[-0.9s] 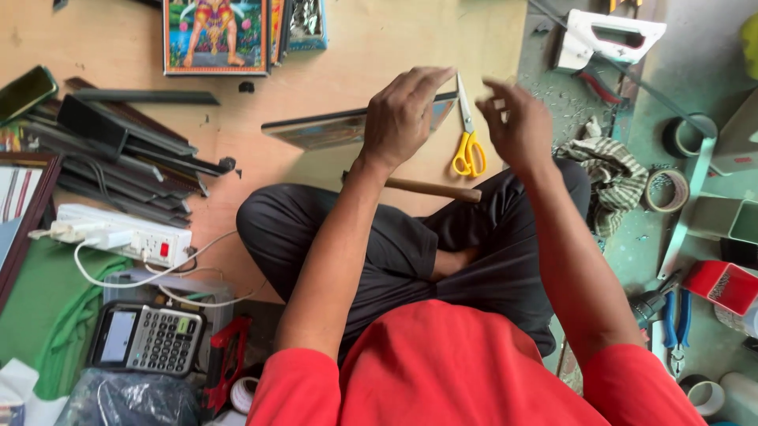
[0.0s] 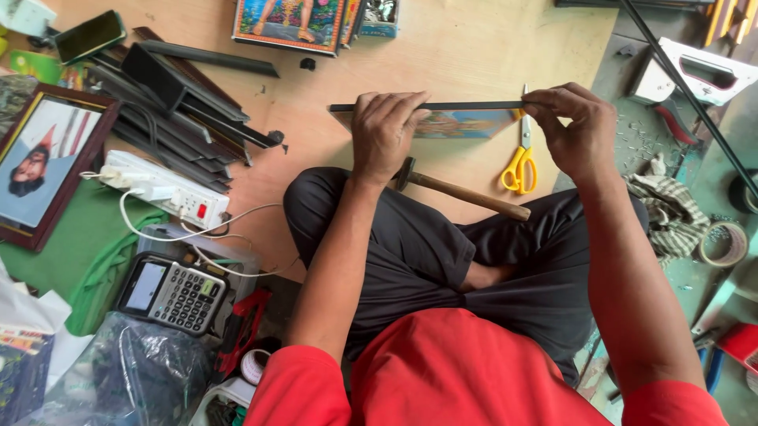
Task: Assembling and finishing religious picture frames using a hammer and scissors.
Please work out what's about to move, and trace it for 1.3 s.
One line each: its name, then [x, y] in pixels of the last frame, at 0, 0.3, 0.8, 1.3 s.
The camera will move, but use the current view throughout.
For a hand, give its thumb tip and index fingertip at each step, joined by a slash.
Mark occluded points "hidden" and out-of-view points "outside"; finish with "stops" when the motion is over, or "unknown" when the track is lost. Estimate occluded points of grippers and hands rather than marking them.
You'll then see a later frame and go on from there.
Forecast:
right hand: [526, 107]/[526, 95] [612, 103]/[608, 101] [597, 142]/[608, 133] [604, 137]/[605, 134]

